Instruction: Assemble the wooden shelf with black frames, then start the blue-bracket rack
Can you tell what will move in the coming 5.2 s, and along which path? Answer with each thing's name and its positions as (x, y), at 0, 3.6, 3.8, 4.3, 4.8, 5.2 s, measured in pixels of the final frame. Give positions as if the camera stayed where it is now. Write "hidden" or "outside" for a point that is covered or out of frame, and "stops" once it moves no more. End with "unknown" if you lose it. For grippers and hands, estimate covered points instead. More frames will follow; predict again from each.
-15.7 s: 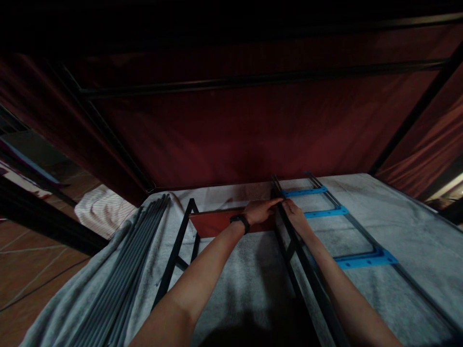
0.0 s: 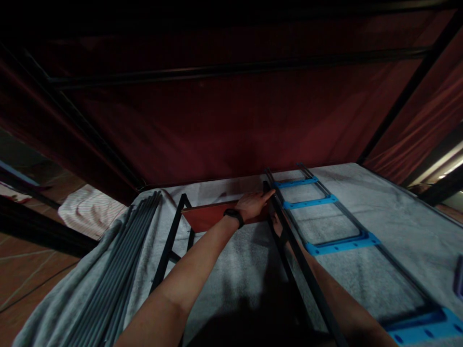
small metal screw: hidden (137, 283) (137, 283) (137, 283) (146, 267) (152, 254)

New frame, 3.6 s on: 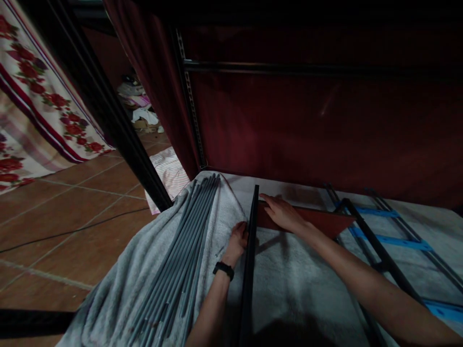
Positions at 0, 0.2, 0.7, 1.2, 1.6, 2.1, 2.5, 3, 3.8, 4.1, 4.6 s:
small metal screw: (219, 252) (219, 252) (219, 252) (229, 240) (236, 230) (245, 219) (246, 204) (246, 204) hidden hidden (252, 200)

